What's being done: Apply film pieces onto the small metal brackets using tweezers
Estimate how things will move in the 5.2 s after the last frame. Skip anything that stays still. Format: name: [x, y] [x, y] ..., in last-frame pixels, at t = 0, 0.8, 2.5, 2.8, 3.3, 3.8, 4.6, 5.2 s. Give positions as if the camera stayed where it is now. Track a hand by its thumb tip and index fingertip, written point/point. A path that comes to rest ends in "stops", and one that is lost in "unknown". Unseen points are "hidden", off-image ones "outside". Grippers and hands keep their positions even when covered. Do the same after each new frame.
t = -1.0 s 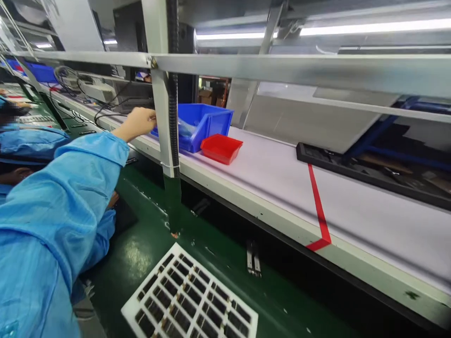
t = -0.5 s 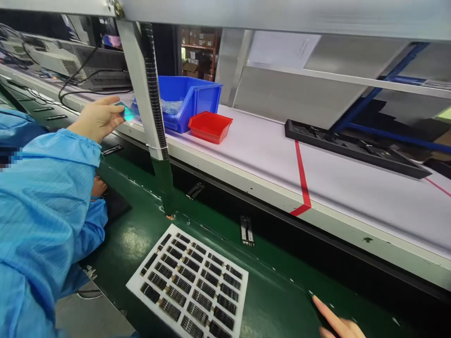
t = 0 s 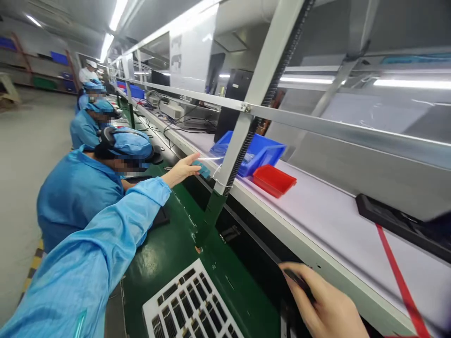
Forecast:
black tweezers: hidden [215, 178] outside outside hidden hidden hidden hidden
small backing sheet with blue films: [204, 170] [206, 172] [228, 160] hidden hidden hidden hidden hidden
left hand: [202, 168]/[202, 154] [207, 179]/[207, 169] [214, 166]/[223, 169] outside unknown

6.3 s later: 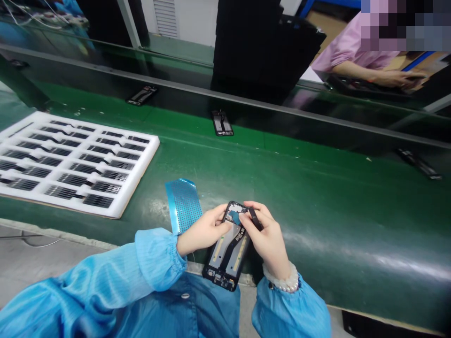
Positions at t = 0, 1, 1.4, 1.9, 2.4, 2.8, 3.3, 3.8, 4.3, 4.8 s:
black tweezers: [254, 220] [253, 219] [252, 218] [251, 219] [249, 221] [248, 225] [246, 234] [263, 238] [281, 242] [302, 248]
small blue film piece: [235, 217] [234, 218] [233, 219] [234, 219] [233, 220] [232, 222] [234, 221] [236, 224] [233, 225] [230, 226]
black phone frame: [228, 245] [228, 247] [227, 247] [227, 249] [227, 249] [226, 251] [228, 252] [227, 251] [226, 254] [222, 254]
left hand: [232, 226]/[241, 209] [235, 227]/[243, 208] [235, 228]/[244, 209] [234, 229]/[242, 214] [235, 229]/[242, 215] [235, 230]/[242, 217] [234, 222]/[241, 219] [231, 220]/[237, 210] [232, 226]/[242, 214] [225, 237]/[237, 218]
right hand: [242, 215]/[241, 222] [240, 215]/[241, 225] [239, 215]/[241, 225] [240, 216]/[241, 225] [240, 218]/[241, 226] [239, 220]/[240, 227] [241, 225]/[249, 216] [238, 226]/[246, 214] [236, 224]/[247, 221] [302, 232]/[277, 234]

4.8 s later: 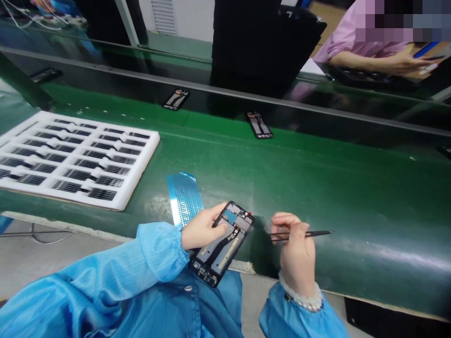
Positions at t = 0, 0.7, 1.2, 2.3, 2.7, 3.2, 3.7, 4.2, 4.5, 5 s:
black tweezers: [300, 235] [251, 238] [251, 239] [262, 239] [222, 226] [219, 223] [230, 220] [265, 232] [258, 236] [238, 237]
small blue film piece: [230, 217] [227, 215] [228, 216] [228, 216] [228, 215] [228, 214] [228, 213] [249, 225] [238, 226] hidden
left hand: [224, 227]/[236, 209] [228, 225]/[239, 208] [227, 225]/[239, 210] [225, 227]/[234, 207] [229, 224]/[235, 216] [224, 224]/[233, 213] [228, 225]/[237, 209] [225, 224]/[233, 204] [228, 221]/[228, 198] [230, 222]/[224, 231]
right hand: [300, 220]/[275, 223] [235, 232]/[233, 221] [236, 232]/[235, 222] [249, 226]/[243, 221] [233, 218]/[224, 218] [228, 215]/[226, 223] [234, 219]/[230, 219] [259, 227]/[257, 228] [249, 227]/[245, 233] [243, 228]/[231, 217]

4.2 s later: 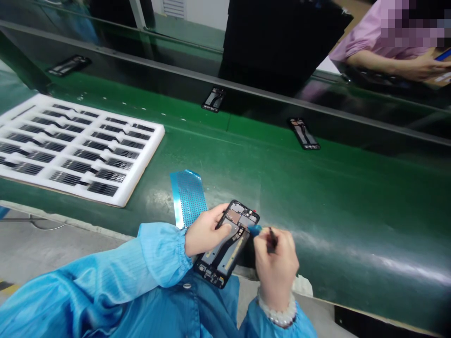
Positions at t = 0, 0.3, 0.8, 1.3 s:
black tweezers: [272, 239] [265, 244] [245, 243] [241, 249]
small blue film piece: [255, 230] [245, 231] hidden hidden
left hand: [231, 228]/[239, 207] [234, 224]/[234, 201] [237, 227]/[230, 235] [241, 242]/[229, 249]
right hand: [266, 233]/[264, 234] [256, 234]/[252, 239] [250, 234]/[239, 221] [249, 230]/[236, 222]

